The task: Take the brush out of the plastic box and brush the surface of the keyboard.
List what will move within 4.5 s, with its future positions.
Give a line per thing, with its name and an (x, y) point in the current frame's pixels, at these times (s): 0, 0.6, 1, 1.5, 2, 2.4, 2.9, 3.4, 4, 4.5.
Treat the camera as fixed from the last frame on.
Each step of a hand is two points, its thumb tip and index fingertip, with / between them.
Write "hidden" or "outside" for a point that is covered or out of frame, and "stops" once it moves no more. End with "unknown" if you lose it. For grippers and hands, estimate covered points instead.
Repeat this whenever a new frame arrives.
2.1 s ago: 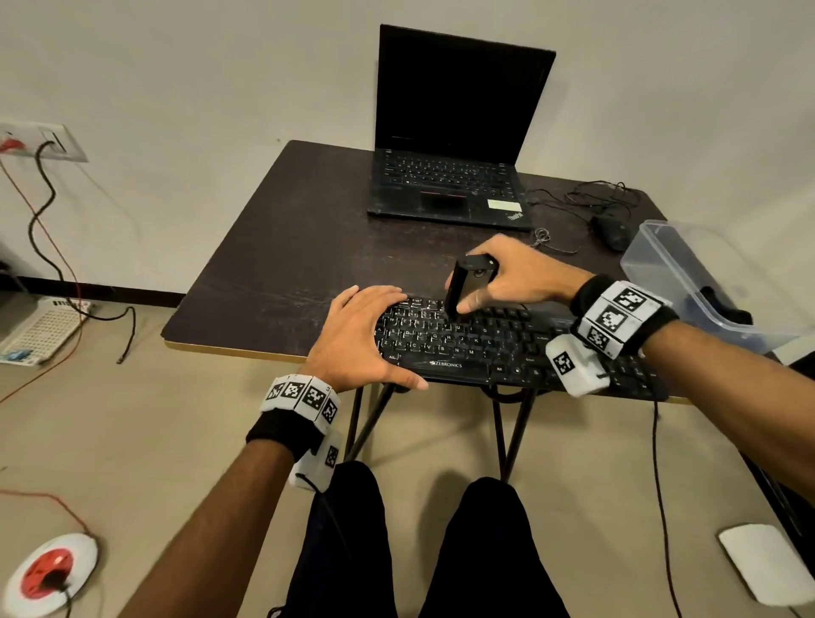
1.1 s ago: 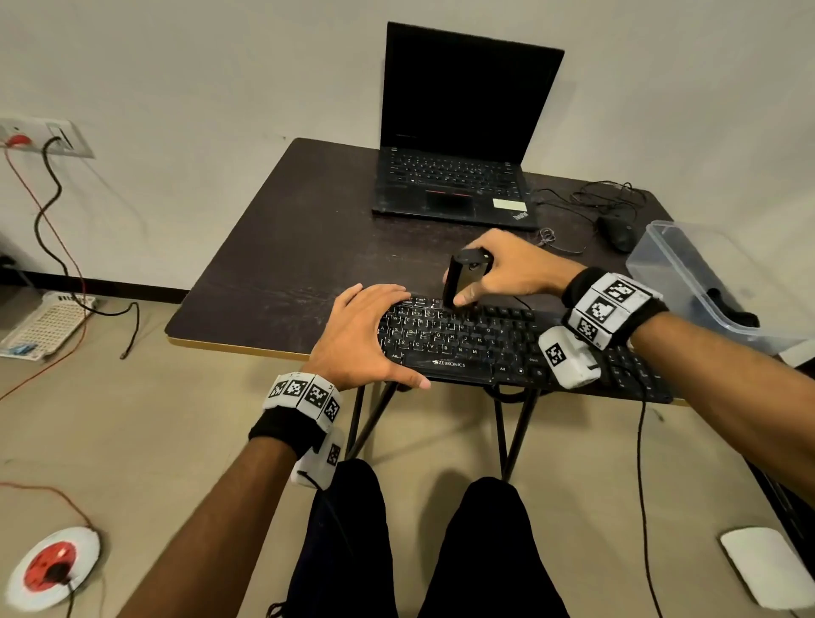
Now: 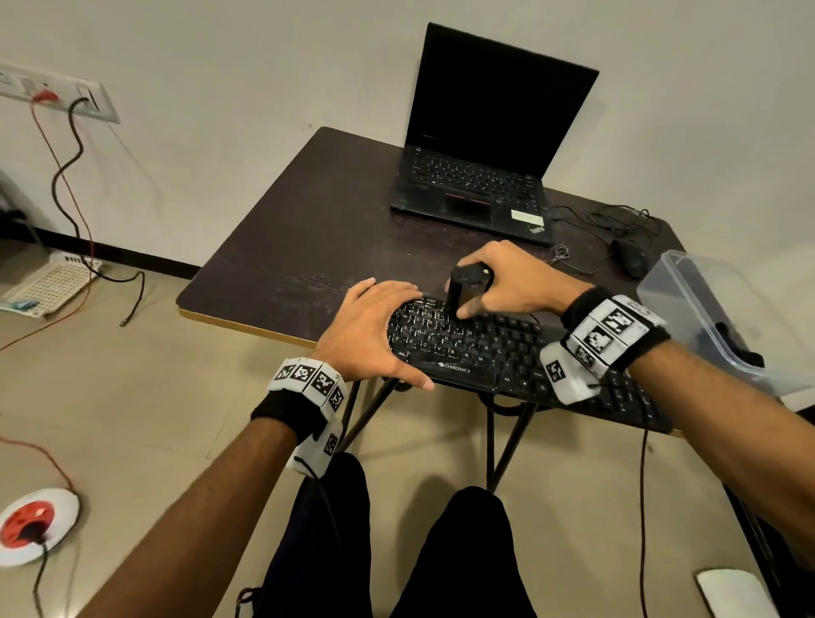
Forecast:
black cleaning brush: (466, 288) (475, 290) (476, 291) (464, 293) (458, 283) (473, 287) (477, 282) (482, 294) (479, 292) (480, 284)

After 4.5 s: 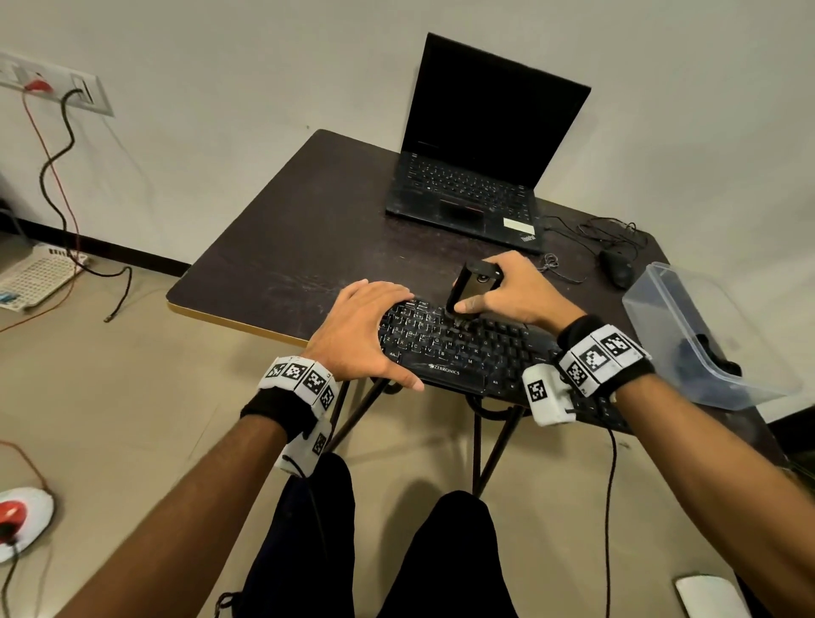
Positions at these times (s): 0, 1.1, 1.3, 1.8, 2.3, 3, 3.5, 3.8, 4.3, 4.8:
black cleaning brush: (471, 288) (448, 296) (447, 291) (453, 286) (450, 289) (448, 292) (457, 292) (455, 283) (468, 295) (471, 318)
right hand: (454, 310)/(460, 295) (435, 317)/(438, 302) (434, 315)/(437, 298) (439, 310)/(443, 296) (435, 310)/(437, 291) (436, 311)/(437, 298) (442, 313)/(444, 299) (435, 308)/(441, 290) (450, 319)/(454, 303) (454, 341)/(458, 324)

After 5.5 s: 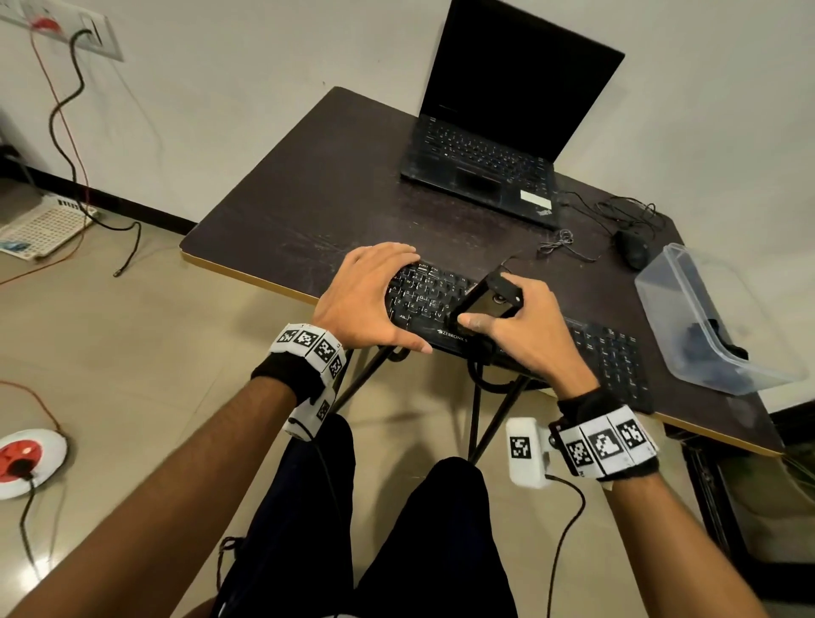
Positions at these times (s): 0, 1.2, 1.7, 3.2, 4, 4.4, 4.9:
black cleaning brush: (484, 305) (469, 304) (433, 289) (458, 276) (471, 265) (464, 261) (467, 248)
left hand: (433, 348)/(417, 258) (435, 347)/(372, 258) (433, 346)/(378, 262) stops
right hand: (463, 316)/(473, 304) (448, 313)/(466, 304) (414, 302)/(428, 285) (446, 306)/(445, 282) (453, 288)/(456, 264) (446, 286)/(454, 264) (448, 274)/(456, 253)

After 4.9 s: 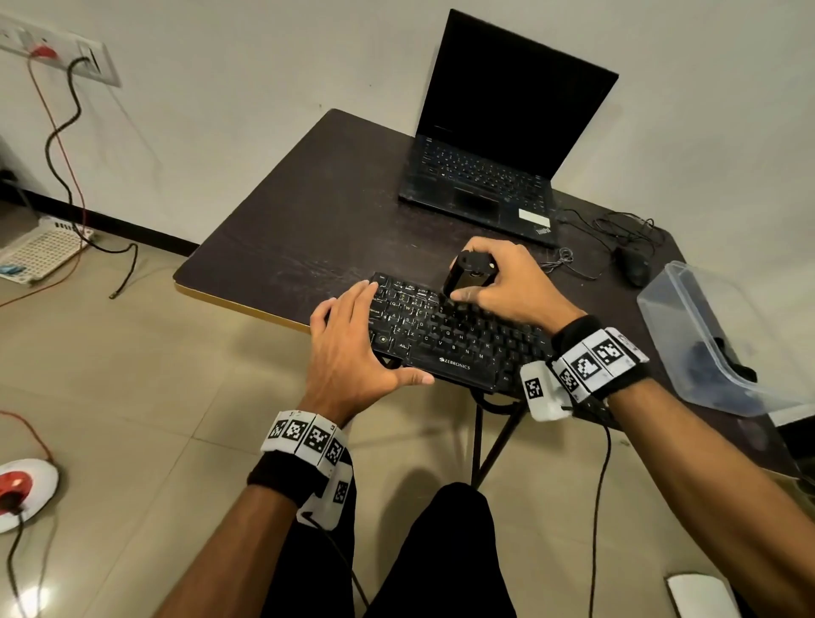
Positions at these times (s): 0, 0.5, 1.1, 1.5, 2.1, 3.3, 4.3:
black cleaning brush: (467, 274) (448, 278) (449, 280) (451, 275) (448, 272) (442, 277) (427, 266)
right hand: (449, 301)/(457, 279) (433, 303)/(443, 280) (434, 306)/(442, 283) (436, 300)/(447, 277) (431, 296)/(442, 275) (425, 299)/(436, 279) (411, 289)/(423, 267)

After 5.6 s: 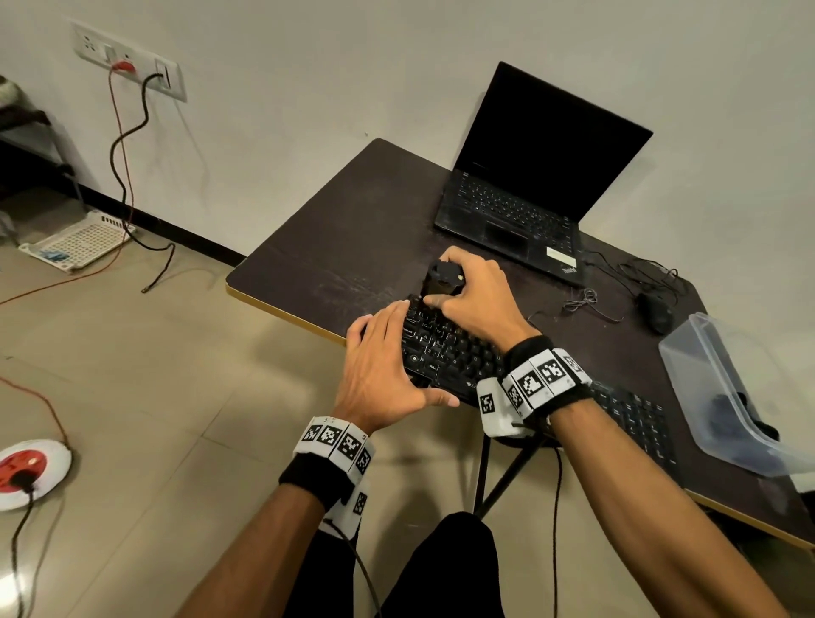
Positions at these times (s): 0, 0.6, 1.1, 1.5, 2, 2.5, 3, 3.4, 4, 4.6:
black cleaning brush: (442, 280) (457, 282) (470, 289) (464, 304) (462, 307) (482, 293) (474, 303) (471, 301) (473, 305) (468, 313)
right hand: (424, 301)/(436, 283) (438, 300)/(449, 283) (447, 307)/(463, 290) (446, 320)/(461, 301) (444, 325)/(454, 302) (458, 311)/(471, 291) (458, 320)/(465, 304) (449, 314)/(465, 293) (453, 313)/(468, 294) (452, 322)/(460, 297)

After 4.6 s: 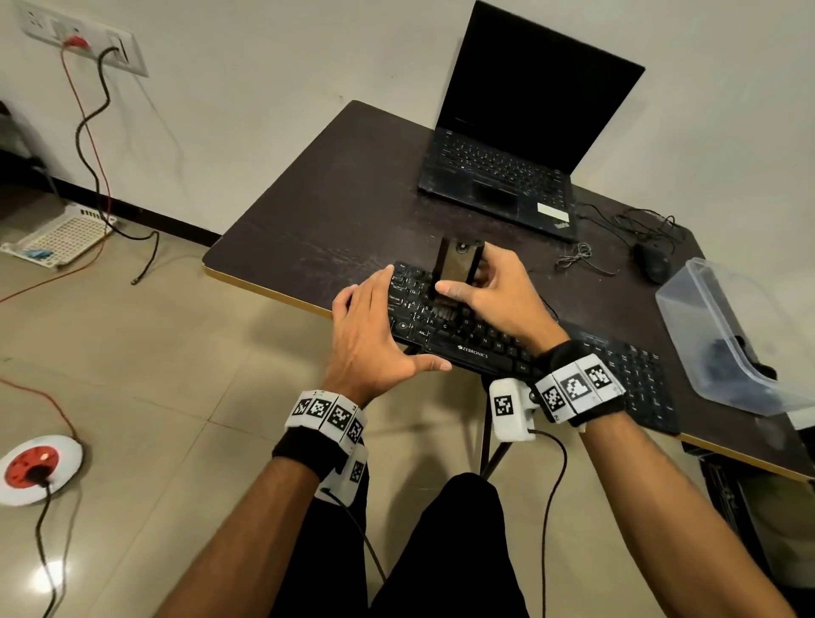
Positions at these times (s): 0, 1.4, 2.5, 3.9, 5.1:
black cleaning brush: (455, 274) (438, 251) (406, 252) (427, 247) (444, 272)
left hand: (454, 363)/(390, 271) (457, 362)/(383, 268) (440, 361)/(363, 263) (440, 358)/(368, 262) (439, 358)/(370, 266)
right hand: (439, 285)/(445, 258) (419, 264)/(431, 238) (395, 266)/(402, 238) (410, 255)/(416, 244) (424, 281)/(432, 267)

